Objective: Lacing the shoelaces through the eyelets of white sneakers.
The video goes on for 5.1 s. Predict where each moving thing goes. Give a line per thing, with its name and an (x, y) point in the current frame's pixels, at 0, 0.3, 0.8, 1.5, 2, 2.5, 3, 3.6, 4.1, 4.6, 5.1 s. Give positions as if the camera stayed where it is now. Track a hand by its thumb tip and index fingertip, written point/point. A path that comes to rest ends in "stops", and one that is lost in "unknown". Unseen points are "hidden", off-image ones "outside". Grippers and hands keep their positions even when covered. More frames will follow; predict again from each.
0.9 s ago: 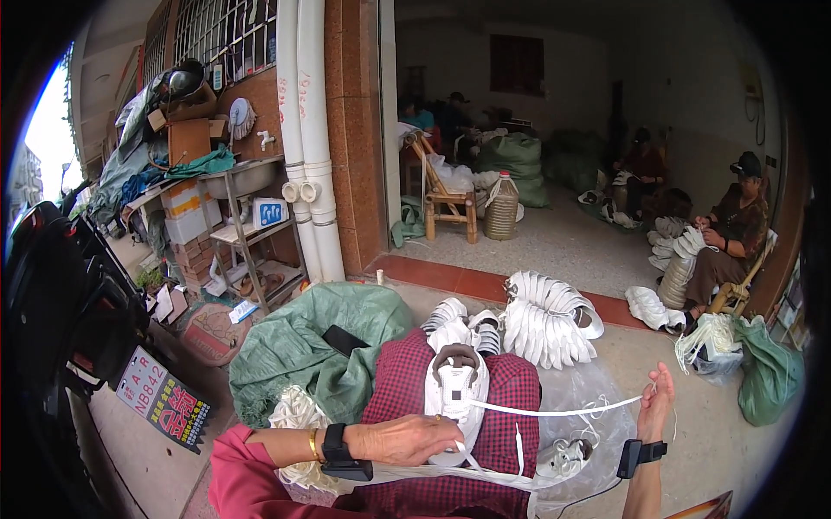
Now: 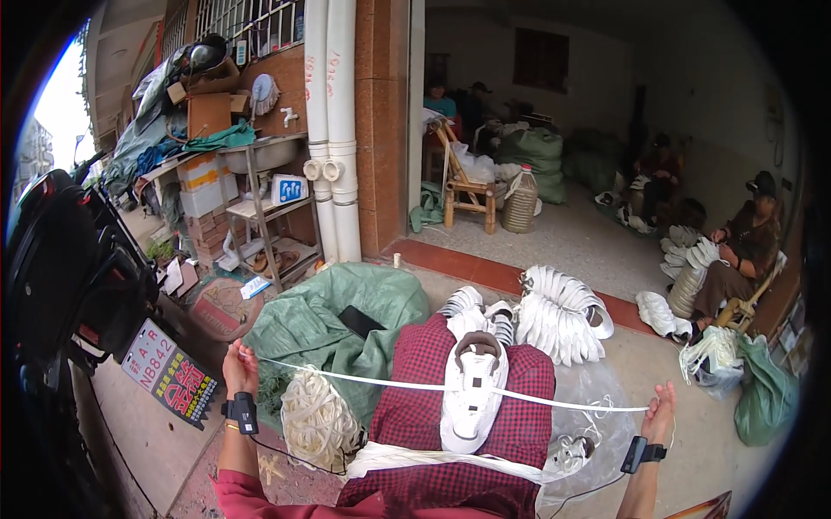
flat white shoelace: (470, 389) (464, 390) (482, 398) (479, 399) (478, 399) (473, 398) (466, 399) (418, 387) (432, 387) (387, 380) (391, 381)
left hand: (233, 339)/(239, 336) (294, 323)/(306, 322) (462, 375)/(465, 374) (462, 379)/(463, 376) (465, 389)/(463, 384) (465, 388)/(461, 384) (445, 377)/(440, 382) (274, 355)/(275, 360) (381, 362)/(383, 362) (452, 383)/(452, 379) (460, 387)/(459, 383)
right hand: (664, 391)/(669, 382) (556, 362)/(552, 362) (503, 374)/(503, 373) (492, 388)/(494, 385) (487, 390)/(494, 378) (482, 385)/(492, 378) (482, 377)/(482, 369) (492, 363)/(475, 359) (484, 359)/(482, 347) (470, 365)/(473, 349) (471, 360)/(473, 348)

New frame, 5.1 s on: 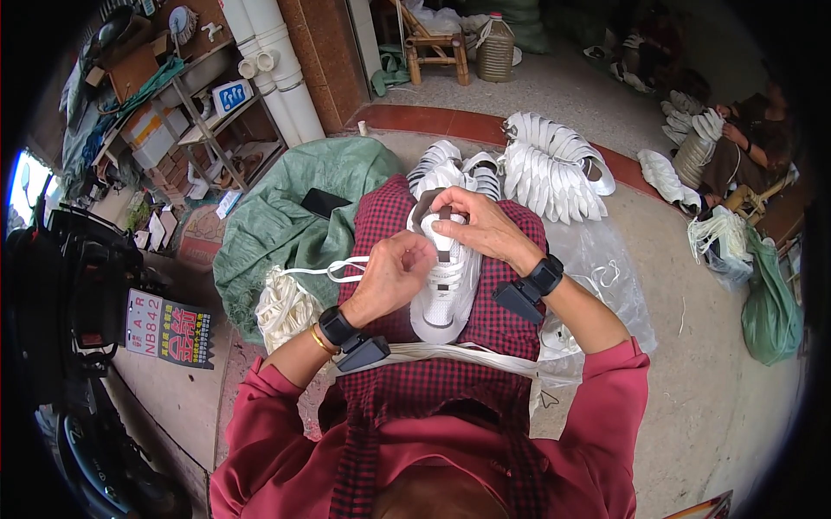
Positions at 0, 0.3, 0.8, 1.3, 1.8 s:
flat white shoelace: (347, 267) (348, 268) (417, 277) (432, 270) (502, 247)
left hand: (429, 259)/(427, 255) (430, 256)/(423, 253) (434, 248)/(434, 191) (445, 252)/(465, 195) (424, 225)/(429, 205)
right hand: (434, 226)/(437, 210) (436, 228)/(439, 212) (466, 230)/(460, 204) (482, 249)/(467, 232) (668, 256)/(671, 244)

